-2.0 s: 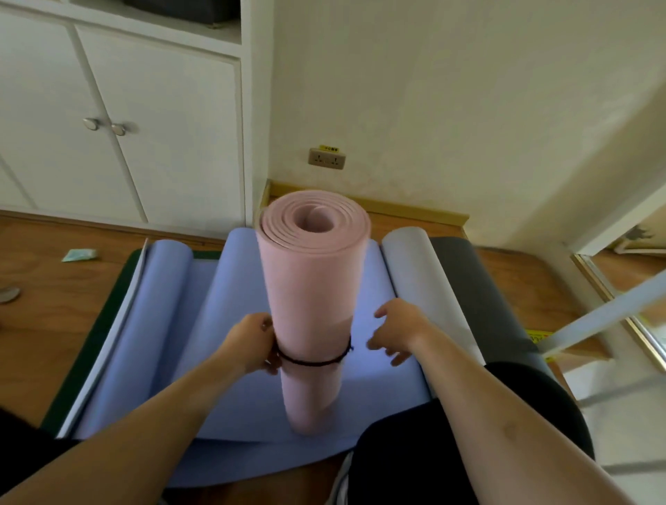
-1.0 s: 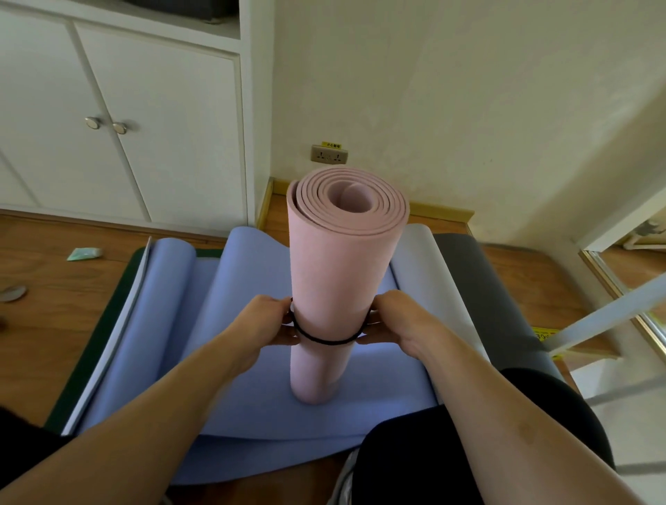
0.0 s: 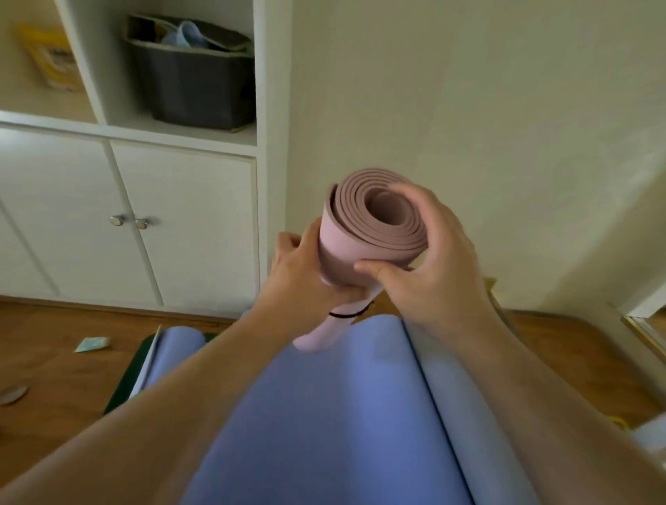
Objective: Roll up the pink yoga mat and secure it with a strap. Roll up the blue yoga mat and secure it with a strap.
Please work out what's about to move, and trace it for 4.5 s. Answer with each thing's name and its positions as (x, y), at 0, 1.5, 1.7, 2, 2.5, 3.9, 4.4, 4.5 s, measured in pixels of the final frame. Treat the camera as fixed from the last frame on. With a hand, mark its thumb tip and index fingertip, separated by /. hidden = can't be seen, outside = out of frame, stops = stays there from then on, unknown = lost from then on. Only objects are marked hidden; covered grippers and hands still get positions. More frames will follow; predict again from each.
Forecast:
pink yoga mat: (354, 260) (296, 174) (292, 219) stops
black elastic strap: (350, 314) (309, 209) stops
blue yoga mat: (323, 416) (323, 416) (323, 416) (323, 416) (302, 422) (316, 429) (391, 278) (408, 270)
left hand: (370, 293)/(334, 223) (302, 205)/(297, 180) (293, 237)/(298, 222) (258, 352)/(258, 336) (270, 446)/(241, 441) (267, 419)/(302, 390) (280, 262)/(333, 229) (288, 217)/(358, 184)
right hand: (359, 268)/(389, 189) (319, 196)/(319, 163) (319, 225)/(315, 195) (310, 345)/(298, 318) (322, 452)/(323, 437) (390, 422)/(394, 416) (497, 249)/(501, 231) (504, 283)/(519, 260)

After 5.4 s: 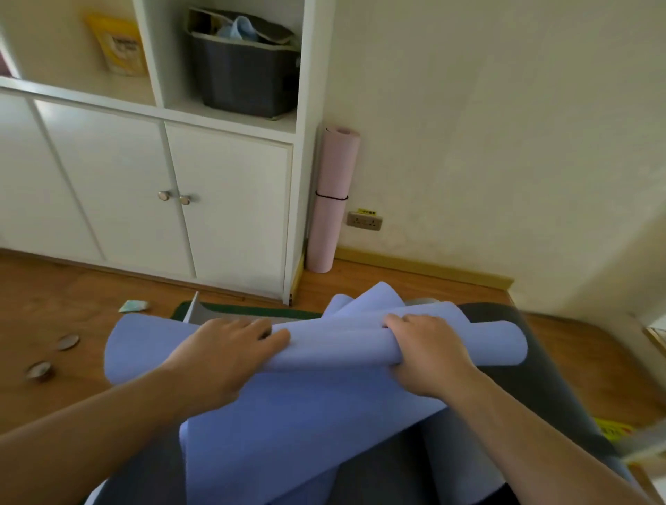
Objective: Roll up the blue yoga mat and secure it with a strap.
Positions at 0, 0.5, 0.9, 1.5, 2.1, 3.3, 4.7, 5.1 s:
blue yoga mat: (328, 354) (319, 352) (311, 348) (312, 358) (317, 358) (319, 386) (316, 388) (318, 392)
left hand: (247, 384)/(281, 343) (296, 348)/(279, 330) (297, 346)/(269, 331) (277, 361)/(283, 330) (279, 336)/(277, 328) (310, 397)/(280, 386) (283, 386)/(276, 385) (307, 407)/(286, 395)
right hand: (391, 355)/(385, 323) (347, 343)/(369, 330) (334, 335)/(349, 310) (337, 330)/(356, 330) (347, 320)/(359, 324) (338, 377)/(368, 359) (340, 366)/(347, 365) (342, 401)/(354, 370)

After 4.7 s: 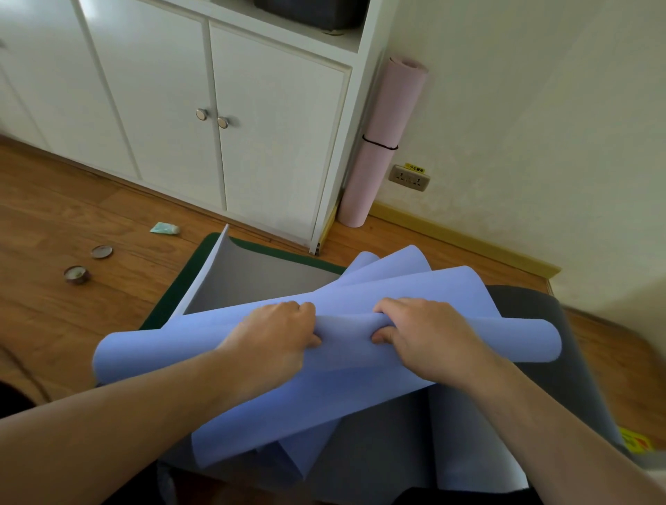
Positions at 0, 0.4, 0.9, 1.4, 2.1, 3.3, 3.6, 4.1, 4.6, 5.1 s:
blue yoga mat: (343, 344) (345, 348) (344, 346) (348, 349) (344, 349) (342, 356) (347, 363) (343, 358) (340, 356) (353, 369)
left hand: (308, 335)/(301, 332) (331, 362)/(311, 344) (327, 350)/(310, 346) (331, 368)/(311, 348) (327, 358)/(314, 335) (320, 371)/(310, 348) (330, 382)/(315, 352) (322, 380)/(308, 363) (299, 354)/(302, 343) (327, 391)/(315, 353)
right hand: (373, 326)/(380, 326) (370, 363)/(389, 333) (365, 349)/(380, 338) (365, 370)/(380, 335) (362, 353)/(371, 332) (357, 349)/(371, 343) (364, 398)/(369, 356) (370, 366)/(370, 343) (360, 384)/(366, 344) (414, 371)/(401, 369)

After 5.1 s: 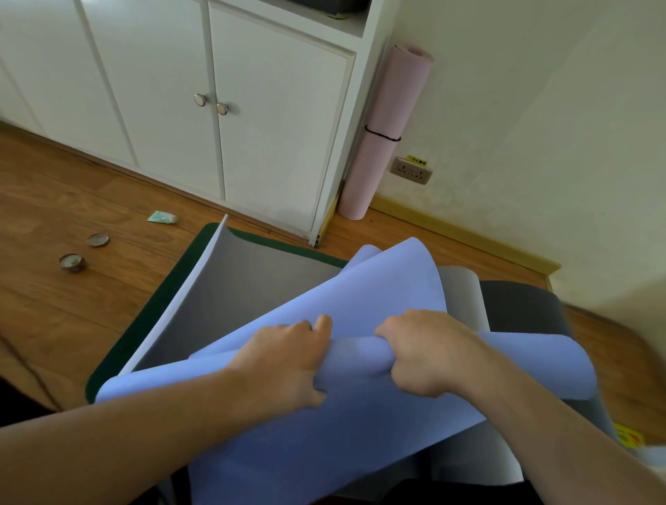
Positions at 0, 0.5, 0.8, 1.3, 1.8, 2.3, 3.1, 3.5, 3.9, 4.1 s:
blue yoga mat: (352, 362) (354, 358) (361, 373) (352, 344) (349, 336) (349, 337) (340, 337) stops
left hand: (325, 383)/(313, 345) (318, 381)/(307, 355) (333, 408)/(320, 368) (319, 351)/(318, 323) (310, 339)/(312, 314) (312, 341)/(312, 319) (311, 342)/(313, 320) (317, 336)/(316, 314) (316, 335)/(319, 308) (317, 327)/(321, 302)
right hand: (414, 365)/(401, 362) (391, 369)/(389, 331) (421, 375)/(407, 365) (393, 347)/(390, 326) (394, 342)/(385, 315) (385, 342)/(380, 315) (364, 352)/(363, 308) (367, 352)/(372, 318) (366, 346)/(365, 307) (356, 354)/(362, 310)

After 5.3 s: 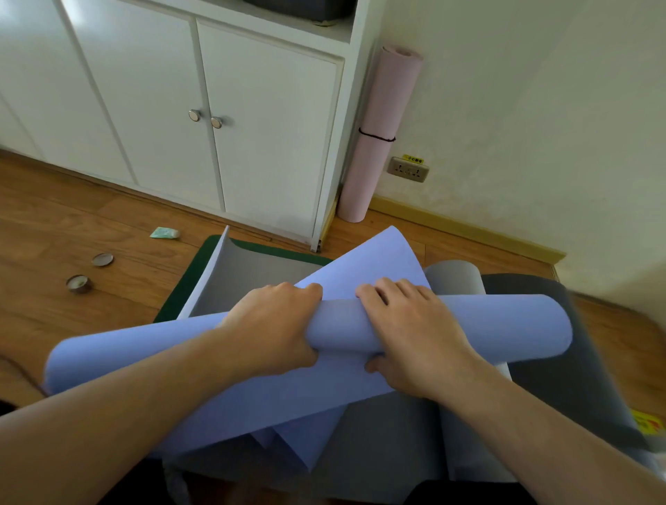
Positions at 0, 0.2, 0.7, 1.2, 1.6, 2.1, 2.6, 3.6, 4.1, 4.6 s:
left hand: (313, 339)/(310, 308) (322, 343)/(319, 311) (320, 340)/(320, 305) (324, 336)/(324, 298) (330, 332)/(332, 295) (334, 336)/(339, 284) (334, 339)/(341, 282) (329, 337)/(333, 294) (329, 340)/(332, 294) (335, 341)/(334, 293)
right hand: (363, 355)/(359, 294) (371, 340)/(365, 302) (361, 343)/(357, 296) (359, 352)/(359, 303) (356, 350)/(359, 301) (353, 352)/(358, 304) (351, 348)/(363, 312) (350, 347)/(358, 301) (352, 359)/(356, 303) (357, 368)/(359, 301)

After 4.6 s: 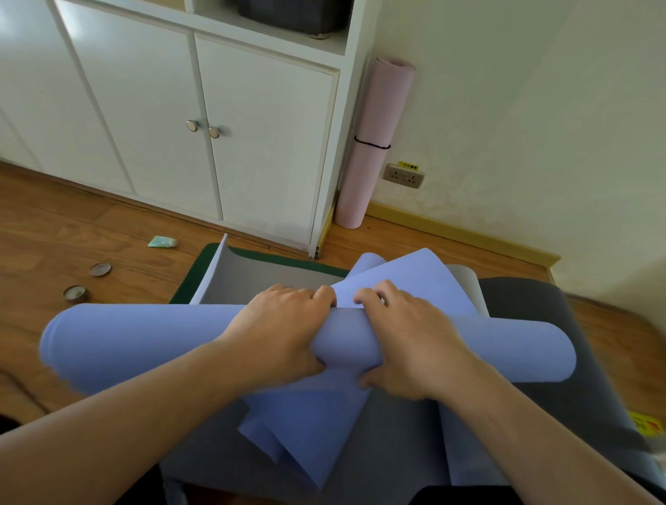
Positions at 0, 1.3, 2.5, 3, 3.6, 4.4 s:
left hand: (334, 348)/(333, 300) (335, 359)/(332, 310) (335, 359)/(328, 303) (331, 355)/(326, 301) (320, 347)/(328, 297) (315, 370)/(322, 306)
right hand: (357, 374)/(358, 308) (358, 366)/(359, 308) (360, 365)/(361, 307) (362, 369)/(363, 305) (358, 365)/(362, 297) (359, 354)/(365, 303)

